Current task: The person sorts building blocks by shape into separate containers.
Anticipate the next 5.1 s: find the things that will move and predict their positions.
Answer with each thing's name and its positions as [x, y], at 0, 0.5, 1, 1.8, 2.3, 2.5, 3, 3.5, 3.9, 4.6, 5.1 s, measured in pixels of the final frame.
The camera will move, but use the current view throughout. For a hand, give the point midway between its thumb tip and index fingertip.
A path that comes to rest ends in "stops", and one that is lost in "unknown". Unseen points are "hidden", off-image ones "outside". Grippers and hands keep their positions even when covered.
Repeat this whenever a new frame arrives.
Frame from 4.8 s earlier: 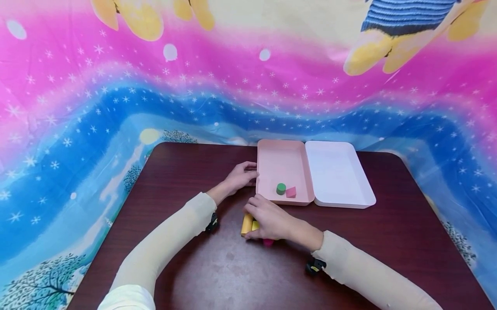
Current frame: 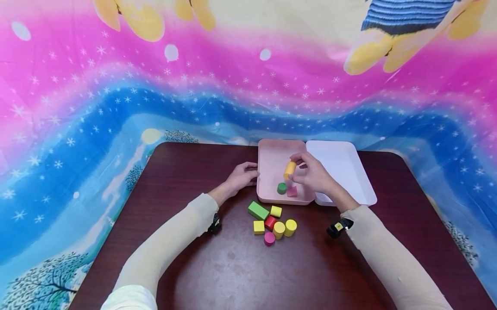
long orange-yellow cylinder block: [290, 171] [292, 172] [292, 174] [296, 180] [302, 183] stops
right hand: [294, 168] [296, 169] [295, 172] [295, 173] [294, 172] [295, 171] [293, 176] [289, 182] [286, 190] [282, 206] [281, 218]

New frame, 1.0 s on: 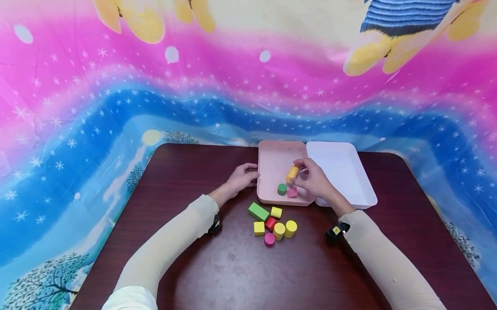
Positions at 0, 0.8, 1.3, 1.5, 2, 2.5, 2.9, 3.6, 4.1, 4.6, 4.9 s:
long orange-yellow cylinder block: [292, 175] [296, 181] [302, 184] stops
right hand: [295, 172] [295, 173] [295, 172] [295, 172] [293, 177] [290, 183] [286, 191] [282, 206] [281, 218] [280, 223] [280, 226]

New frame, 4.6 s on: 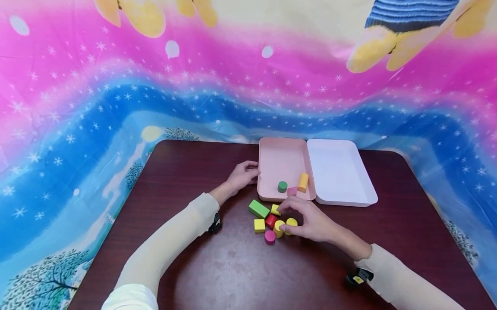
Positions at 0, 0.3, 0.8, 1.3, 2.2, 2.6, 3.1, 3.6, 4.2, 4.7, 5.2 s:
right hand: [281, 221] [281, 224] [280, 228] [280, 229] [282, 223] [281, 222] [277, 226] [270, 230] [269, 235] stops

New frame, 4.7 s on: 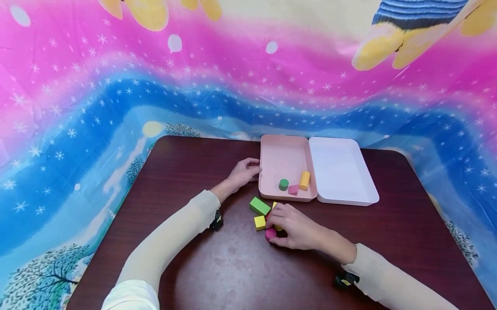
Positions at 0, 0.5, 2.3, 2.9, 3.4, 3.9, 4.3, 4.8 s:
short magenta cylinder block: [270, 234] [270, 234] hidden [270, 225] [272, 219] [276, 208] [279, 200] [282, 193]

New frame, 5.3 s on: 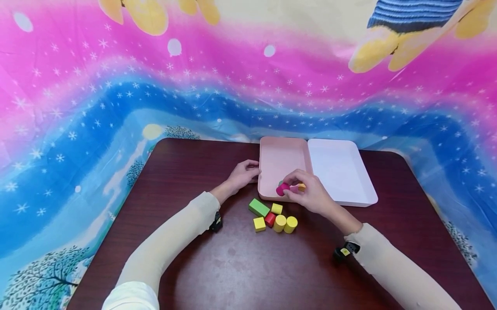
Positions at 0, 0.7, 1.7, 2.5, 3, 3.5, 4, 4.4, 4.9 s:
right hand: [286, 189] [289, 190] [289, 191] [282, 194] [272, 197] [262, 201] [259, 204] [260, 207] [259, 209]

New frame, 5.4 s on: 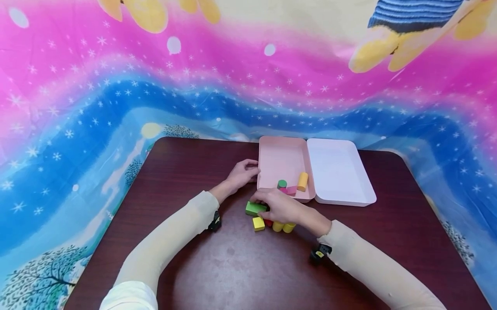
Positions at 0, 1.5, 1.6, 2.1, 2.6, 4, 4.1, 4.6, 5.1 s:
green rectangular block: [256, 209] [256, 206] [256, 206] [263, 197] [268, 193] [271, 185] [270, 185] [269, 187] [271, 189]
right hand: [256, 211] [255, 207] [255, 205] [262, 196] [268, 191] [272, 183] [271, 183] [271, 186] [271, 189]

